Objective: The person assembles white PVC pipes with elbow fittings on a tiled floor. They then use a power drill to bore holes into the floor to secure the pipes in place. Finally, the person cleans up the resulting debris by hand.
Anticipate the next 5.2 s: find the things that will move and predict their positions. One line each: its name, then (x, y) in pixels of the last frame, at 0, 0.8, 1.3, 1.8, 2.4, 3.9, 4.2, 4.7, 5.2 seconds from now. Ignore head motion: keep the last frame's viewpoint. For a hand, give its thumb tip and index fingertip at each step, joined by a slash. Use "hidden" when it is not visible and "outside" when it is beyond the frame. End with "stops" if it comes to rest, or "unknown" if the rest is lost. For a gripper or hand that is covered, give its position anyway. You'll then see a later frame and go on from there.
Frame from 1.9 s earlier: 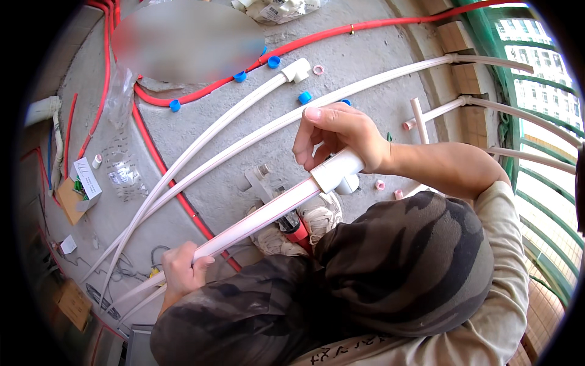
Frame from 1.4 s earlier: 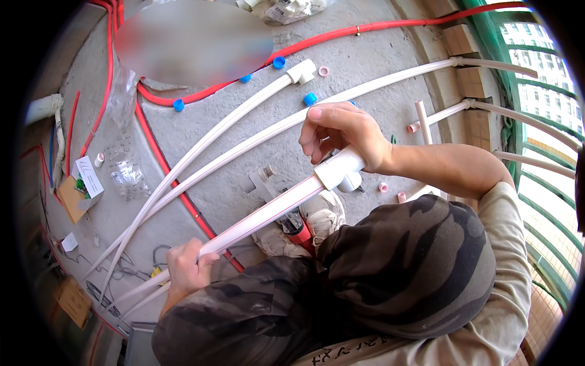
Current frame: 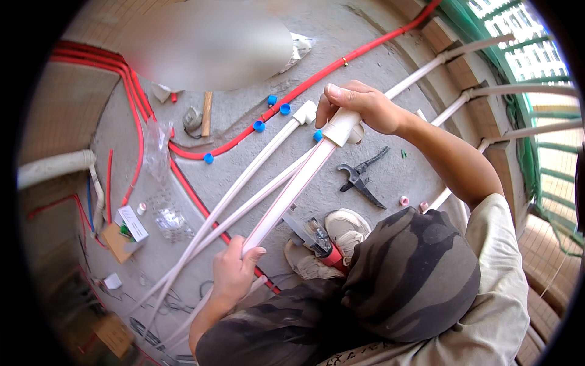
white pipe with red stripe and tee fitting: (274, 214) (310, 195) (309, 194) (303, 192) (295, 194) (297, 207) (306, 211) (309, 219) (307, 218)
left hand: (263, 248)/(247, 252) (289, 238)/(271, 238) (293, 236)/(273, 240) (283, 236)/(265, 239) (273, 240)/(256, 242) (277, 246)/(260, 246) (272, 254)/(260, 261) (278, 261)/(268, 263) (282, 257)/(270, 260)
right hand: (327, 90)/(326, 129) (359, 97)/(362, 111) (352, 98)/(354, 110) (348, 97)/(352, 111) (415, 94)/(393, 59) (382, 138)/(362, 129) (379, 129)/(358, 131) (362, 133)/(370, 147) (360, 135)/(371, 146)

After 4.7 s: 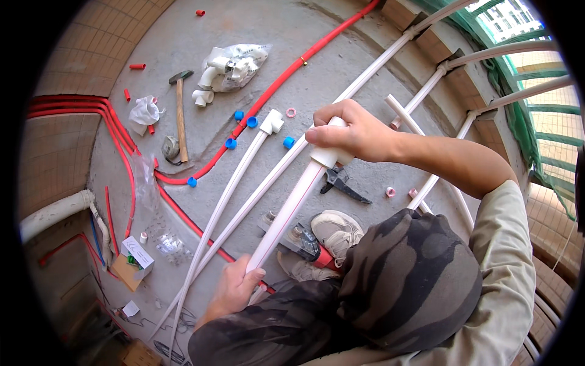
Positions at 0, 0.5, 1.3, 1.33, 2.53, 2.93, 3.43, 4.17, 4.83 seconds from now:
white pipe with red stripe and tee fitting: (278, 229) (276, 228) (273, 252) (273, 251) (273, 258) (280, 246) (270, 246) (272, 246) (260, 242)
left hand: (262, 271)/(255, 274) (264, 267)/(256, 271) (258, 290)/(250, 291) (258, 290)/(250, 292) (264, 289)/(253, 291) (275, 293)/(265, 284) (265, 284)/(255, 285) (267, 281)/(258, 283) (257, 269)/(244, 275)
right hand: (308, 136)/(326, 146) (308, 138)/(328, 144) (351, 174)/(332, 161) (351, 173)/(331, 160) (353, 180)/(335, 167) (302, 142)/(313, 172) (298, 153)/(309, 172) (300, 160)/(315, 175) (281, 92)/(278, 139)

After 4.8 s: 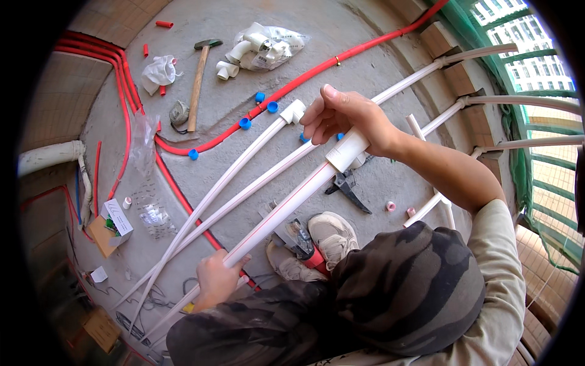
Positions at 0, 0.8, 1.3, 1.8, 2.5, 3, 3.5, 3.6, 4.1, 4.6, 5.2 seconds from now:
white pipe with red stripe and tee fitting: (261, 231) (263, 231) (254, 224) (245, 211) (263, 225) (265, 226) (239, 214) (246, 218) (266, 239) (267, 244) (270, 249)
left hand: (246, 258)/(230, 262) (248, 268)/(241, 277) (242, 251)/(227, 255) (229, 247)/(221, 246) (246, 254)/(233, 257) (248, 255)/(235, 260) (226, 234)/(214, 236) (238, 239)/(221, 240) (251, 262)/(239, 267) (252, 267)/(238, 269) (254, 277)/(238, 275)
right hand: (326, 82)/(306, 127) (336, 144)/(346, 151) (330, 120)/(337, 140) (377, 135)/(320, 100) (350, 113)/(350, 138) (347, 120)/(350, 145) (350, 153)/(330, 121) (347, 153)/(334, 128) (356, 177)/(350, 158) (365, 189)/(355, 168) (357, 183)/(363, 182)

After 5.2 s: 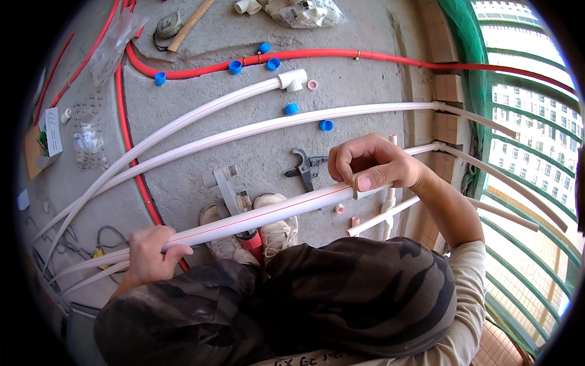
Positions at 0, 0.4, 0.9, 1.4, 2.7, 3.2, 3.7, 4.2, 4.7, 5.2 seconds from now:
white pipe with red stripe and tee fitting: (229, 226) (225, 225) (215, 216) (219, 201) (167, 174) (115, 234) (116, 228) (106, 224) stops
left hand: (192, 250)/(172, 243) (189, 249)/(171, 240) (182, 238)/(170, 235) (181, 224)/(167, 241) (137, 201)/(135, 201) (105, 243)/(101, 243) (107, 237)/(104, 226) (176, 227)/(175, 222) (219, 280)/(217, 280) (228, 288)/(227, 291)
right hand: (362, 189)/(357, 187) (374, 171)/(352, 183) (364, 152)/(341, 171) (347, 138)/(346, 154) (354, 122)/(344, 124) (339, 164)/(334, 167) (318, 181)/(317, 183) (312, 212)/(309, 216) (342, 337)/(338, 341) (348, 349)/(342, 352)

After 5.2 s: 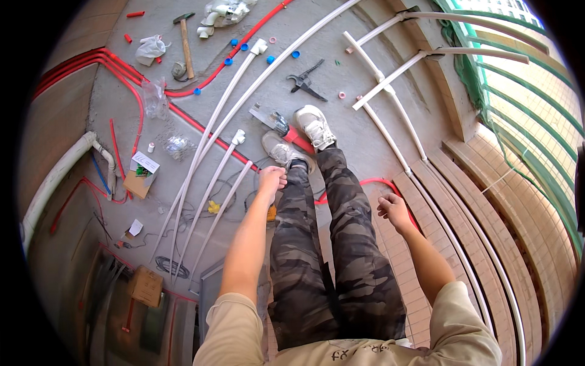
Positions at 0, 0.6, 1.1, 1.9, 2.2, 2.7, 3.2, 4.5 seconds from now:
pipe welding tool with red handle: (281, 127) (281, 127) (281, 127) (281, 127) (281, 127) (276, 130) (245, 149) (188, 9)
left hand: (283, 169)/(284, 172) (299, 184)/(298, 186) (272, 235)/(271, 236) (271, 227)/(274, 228) (307, 166)/(302, 166) (296, 147)/(293, 144) (274, 175)/(269, 167) (183, 35)/(181, 32)
right hand: (380, 199)/(379, 204) (390, 211)/(389, 216) (401, 217)/(400, 221) (387, 252)/(384, 255) (396, 253)/(394, 254) (407, 233)/(405, 236) (390, 243)/(388, 247) (234, 255)/(229, 257)

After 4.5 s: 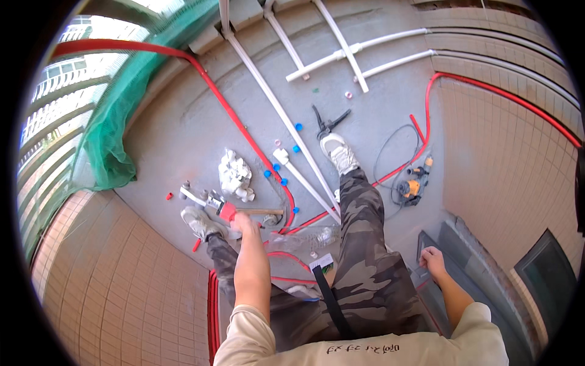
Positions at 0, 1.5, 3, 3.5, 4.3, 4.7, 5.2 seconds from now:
pipe welding tool with red handle: (218, 205) (216, 214) (187, 184) (187, 184) hidden hidden hidden
left hand: (241, 212)/(238, 213) (242, 226)/(234, 225) (202, 214)/(197, 210) (189, 247)/(181, 243) (432, 168)/(427, 166) (492, 154)/(489, 149) (473, 224)/(471, 217)
right hand: (422, 252)/(421, 256) (248, 183)/(263, 170) (357, 215)/(356, 210) (353, 270)/(348, 267) (376, 320)/(371, 317) (380, 292)/(380, 288) (398, 322)/(384, 313)

